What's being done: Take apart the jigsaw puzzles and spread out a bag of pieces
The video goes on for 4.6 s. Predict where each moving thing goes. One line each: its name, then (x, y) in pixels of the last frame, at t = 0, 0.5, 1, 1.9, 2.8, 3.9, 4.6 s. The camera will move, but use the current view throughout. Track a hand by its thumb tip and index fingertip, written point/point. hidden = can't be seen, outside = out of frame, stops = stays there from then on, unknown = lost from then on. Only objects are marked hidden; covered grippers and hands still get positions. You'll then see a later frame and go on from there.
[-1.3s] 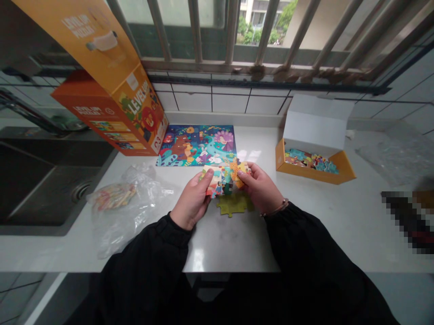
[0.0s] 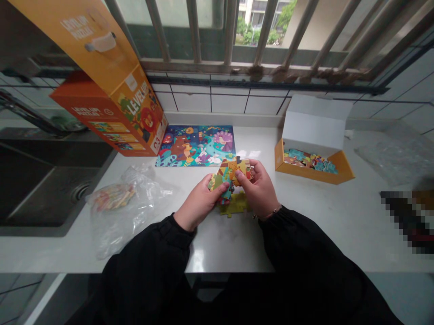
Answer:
stack of colorful puzzle pieces: (229, 178) (225, 180) (225, 179) (207, 175) (221, 184) (221, 184) (228, 176)
green puzzle section: (234, 206) (234, 206) (234, 206) (233, 202) (233, 192) hidden hidden
left hand: (231, 183)/(227, 178) (223, 176)/(222, 175) (224, 178)/(223, 173) (215, 169)/(208, 169) (224, 176)/(220, 174) (221, 173)/(223, 179) (229, 181)/(225, 174)
right hand: (236, 171)/(241, 164) (229, 179)/(231, 169) (237, 169)/(235, 166) (237, 210)/(234, 195) (240, 184)/(230, 183) (229, 184)/(221, 179) (232, 172)/(224, 171)

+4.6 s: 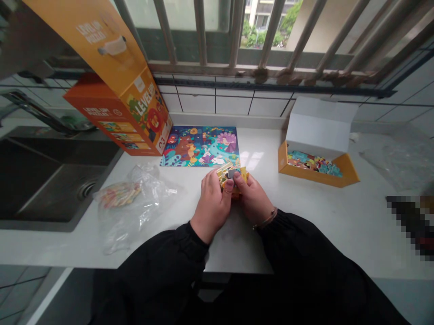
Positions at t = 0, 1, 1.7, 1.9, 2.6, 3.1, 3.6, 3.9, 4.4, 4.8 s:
stack of colorful puzzle pieces: (231, 177) (223, 221) hidden hidden (257, 164) hidden hidden hidden hidden hidden
clear plastic bag of puzzle pieces: (131, 201) (190, 222) (243, 185) (259, 184) (267, 174) (273, 165) (286, 144) (270, 140) stops
blue animal jigsaw puzzle: (201, 146) (201, 146) (201, 146) (201, 146) (201, 146) (201, 146) (201, 146) (201, 146) (201, 146) (212, 161)
left hand: (233, 181)/(229, 175) (207, 229)/(212, 217) (263, 227)/(273, 209) (293, 230)/(299, 213) (266, 205)/(264, 179) (272, 193)/(268, 162) (252, 160)/(255, 144) (208, 159)/(200, 150) (177, 163)/(169, 159) (175, 162)/(169, 168)
right hand: (235, 173)/(227, 171) (218, 216)/(200, 198) unknown

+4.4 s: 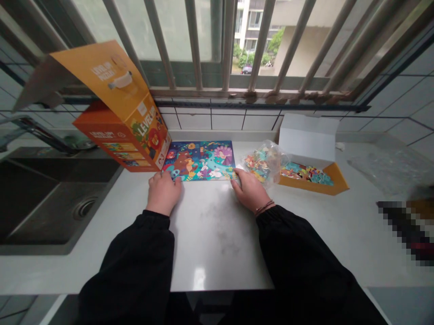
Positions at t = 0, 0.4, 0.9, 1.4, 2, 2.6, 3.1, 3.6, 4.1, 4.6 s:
blue animal jigsaw puzzle: (200, 161) (209, 174) (206, 187) (206, 188) (209, 186) (209, 186) (210, 185) (212, 186) stops
left hand: (177, 178)/(169, 174) (175, 177)/(169, 183) (172, 182)/(161, 198) (174, 181)/(164, 195) (178, 180)/(168, 196) (180, 181)/(172, 187) (187, 180)/(185, 177) (182, 169)/(188, 164) (184, 178)/(183, 170) (189, 177)/(185, 180)
right hand: (233, 181)/(232, 170) (255, 172)/(253, 179) (250, 177)/(249, 186) (247, 170)/(247, 162) (249, 166)/(250, 157) (237, 174)/(234, 172) (241, 174)/(242, 170) (241, 172)/(240, 167) (242, 168)/(244, 163) (235, 181)/(234, 175)

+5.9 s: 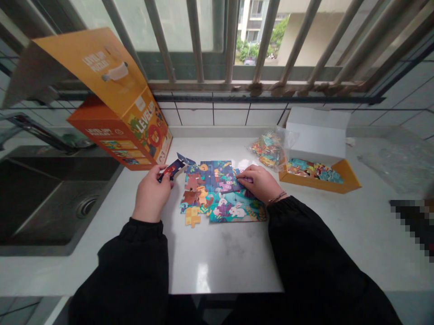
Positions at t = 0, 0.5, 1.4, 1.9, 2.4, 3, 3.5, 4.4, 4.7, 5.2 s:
bunch of dark blue puzzle pieces: (180, 166) (176, 165) (222, 180) (223, 185) (227, 188) (229, 192) (228, 189) (226, 182) (224, 181) (218, 185)
right hand: (240, 180)/(236, 179) (240, 178)/(238, 178) (234, 173)/(238, 176) (229, 176)/(233, 179) (233, 174)/(229, 176) (230, 181)/(225, 182) unknown

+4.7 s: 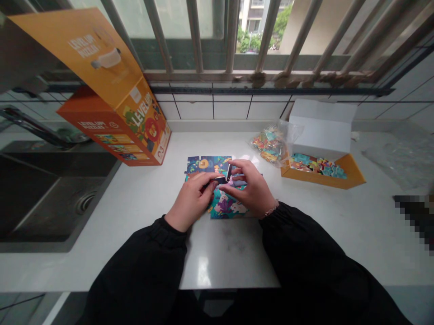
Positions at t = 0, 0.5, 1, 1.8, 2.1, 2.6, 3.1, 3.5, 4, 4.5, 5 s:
bunch of dark blue puzzle pieces: (224, 177) (219, 181) (220, 180) (222, 179) (223, 180) (221, 178) (223, 180) (224, 178) (220, 183) (222, 188) (219, 188)
left hand: (216, 183)/(222, 178) (221, 186)/(226, 181) (221, 185)/(223, 181) (221, 184)/(219, 175) (221, 184)/(218, 174) (218, 182)/(216, 173) (227, 190)/(223, 177) (220, 184)/(223, 177) (217, 187)/(219, 170) (193, 167)/(200, 164) (193, 199)/(182, 192)
right hand: (222, 187)/(226, 164) (227, 178)/(220, 176) (238, 166)/(228, 173) (232, 173)/(231, 174) (232, 174)/(232, 175) (230, 175)/(232, 174) (225, 179)/(225, 182) (227, 176)/(227, 178) (223, 184)/(222, 183) (218, 193)/(222, 190) (219, 191)/(224, 187)

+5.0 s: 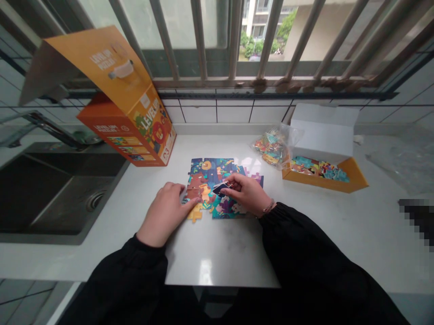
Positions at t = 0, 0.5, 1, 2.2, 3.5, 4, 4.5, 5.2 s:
bunch of dark blue puzzle pieces: (220, 188) (221, 186) (223, 183) (229, 173) (226, 178) (217, 176) (219, 176) (223, 180)
brown puzzle piece: (193, 194) (179, 190) (214, 179) hidden hidden hidden hidden hidden
left hand: (196, 198)/(185, 191) (187, 192)/(174, 193) (215, 184)/(221, 182) (237, 177)/(235, 175) (232, 177)/(230, 175) (225, 173)/(222, 175) (226, 173)/(223, 174) (229, 179)/(224, 178)
right hand: (220, 191)/(225, 187) (221, 189)/(226, 186) (224, 186)/(225, 181) (235, 171)/(232, 170) (239, 172)/(237, 171) (235, 182)/(239, 173) (235, 182)/(238, 175) (230, 181)/(232, 177)

